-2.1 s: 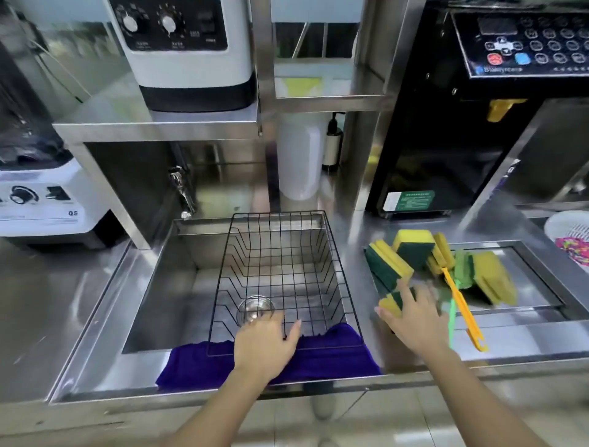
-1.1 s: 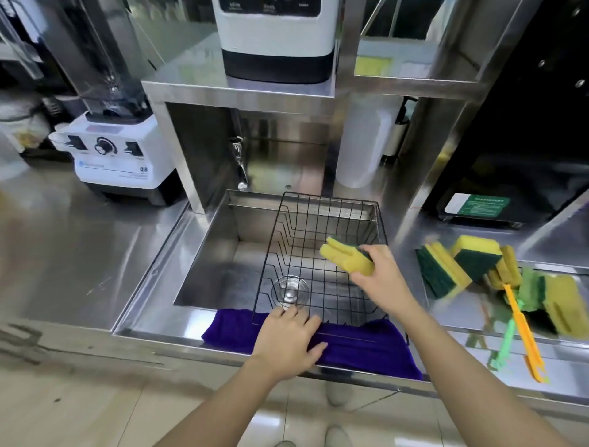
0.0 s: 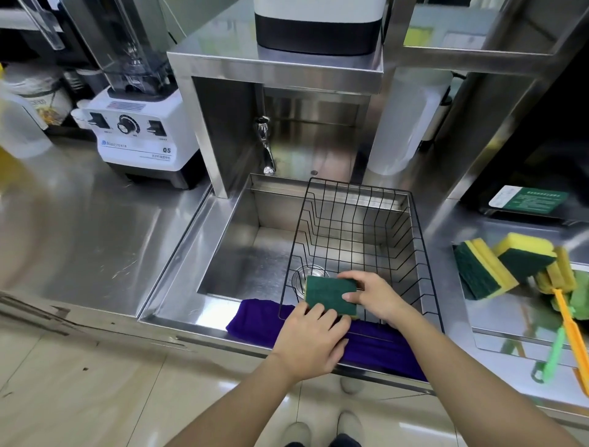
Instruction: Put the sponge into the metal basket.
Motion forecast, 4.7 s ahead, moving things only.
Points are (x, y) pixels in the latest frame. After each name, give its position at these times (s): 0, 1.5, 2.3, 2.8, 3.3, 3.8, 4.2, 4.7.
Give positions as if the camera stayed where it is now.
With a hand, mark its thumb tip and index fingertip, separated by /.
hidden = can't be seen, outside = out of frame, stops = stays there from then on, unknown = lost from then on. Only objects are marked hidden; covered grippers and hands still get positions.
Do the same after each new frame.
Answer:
green and yellow sponge: (483, 269) (490, 227) (342, 250) (334, 260) stops
dark green and yellow sponge: (526, 255) (526, 255) (526, 255) (526, 255) (526, 255) (526, 255) (526, 255) (517, 231)
left hand: (344, 337)/(342, 319) (395, 347)/(391, 320) (343, 331)/(335, 309) (342, 330)/(334, 313) (345, 333)/(339, 317) (396, 354)/(386, 326) (427, 353)/(407, 336) (425, 354)/(407, 340)
right hand: (345, 296)/(334, 276) (497, 227)/(508, 225) (349, 233)/(349, 230) (336, 255)/(338, 245) (351, 261)/(348, 252) (373, 235)/(367, 226) (525, 253)/(513, 213) (512, 235)/(535, 214)

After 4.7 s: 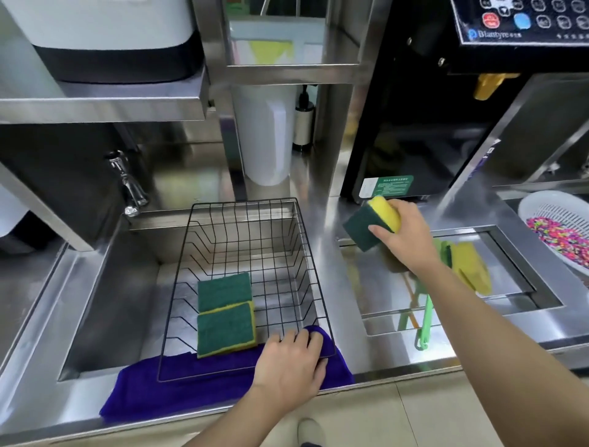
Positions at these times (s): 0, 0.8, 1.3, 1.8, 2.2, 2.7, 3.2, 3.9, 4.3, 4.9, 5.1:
dark green and yellow sponge: (371, 222) (247, 239) (221, 255) (225, 259) stops
green and yellow sponge: (470, 267) (470, 267) (470, 267) (470, 267) (470, 267) (470, 267) (472, 260) (397, 215) (266, 225) (226, 218) (223, 224)
left hand: (321, 361)/(307, 350) (238, 367)/(226, 350) (237, 367)/(225, 360) (236, 366)/(223, 364) (281, 367)/(267, 347) (348, 349)/(327, 327) (339, 351)/(316, 349) (296, 357)/(281, 348) (229, 362)/(217, 359) stops
right hand: (371, 225)/(386, 202) (256, 231)/(269, 231) (233, 250)/(247, 246) (239, 265)/(239, 266) (285, 263)/(287, 260) (414, 256)/(415, 248) (440, 268)/(474, 263) (403, 211)/(421, 203) (287, 220)/(304, 211) (245, 227)/(258, 217) (240, 230)/(253, 215)

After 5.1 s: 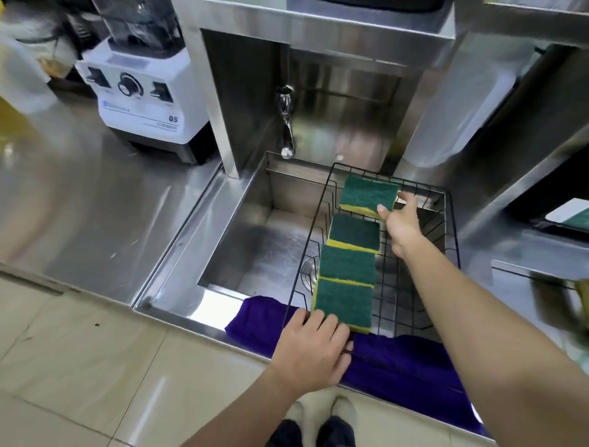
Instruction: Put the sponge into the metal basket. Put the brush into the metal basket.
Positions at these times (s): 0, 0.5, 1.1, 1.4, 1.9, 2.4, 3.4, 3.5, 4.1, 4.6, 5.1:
green and yellow sponge: (369, 195) (358, 207) stops
yellow sponge brush with orange handle: (583, 300) (583, 300) (583, 300) (583, 300) outside outside (386, 268) (385, 269) (391, 270) stops
left hand: (346, 336)/(333, 335) (346, 335)/(333, 334) (343, 336)/(331, 335) (360, 352)/(348, 320) (452, 392)/(423, 362) (458, 389)/(438, 352) (403, 380)/(393, 352) (405, 380)/(393, 352) (450, 385)/(431, 347) (472, 390)/(453, 349) (445, 377)/(428, 339)
right hand: (379, 206)/(395, 195) (370, 216)/(383, 211) (374, 228)/(377, 228) (412, 232)/(412, 230) outside outside (382, 285)/(384, 288) (382, 284)/(384, 285) (504, 277)/(491, 276) outside (544, 282)/(550, 284)

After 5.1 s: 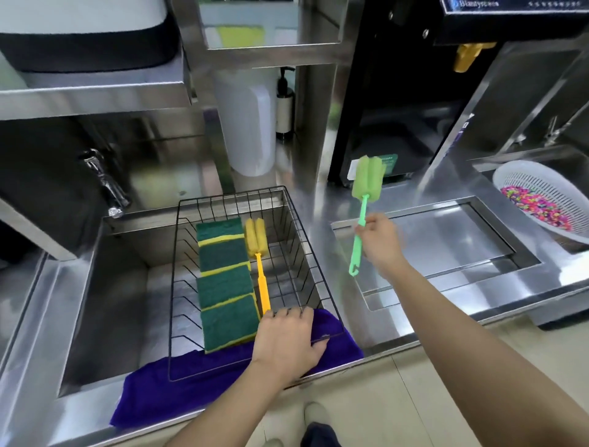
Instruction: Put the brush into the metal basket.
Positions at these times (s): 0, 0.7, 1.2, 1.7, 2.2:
green sponge brush: (363, 214) (282, 263) stops
left hand: (327, 332)/(308, 310) (304, 337)/(284, 316) (267, 252)/(255, 233) (279, 252)/(263, 205) (272, 250)/(259, 215)
right hand: (356, 225)/(358, 224) (289, 274)/(288, 257) (279, 235)/(281, 212) (271, 250)/(266, 205) (271, 250)/(261, 216)

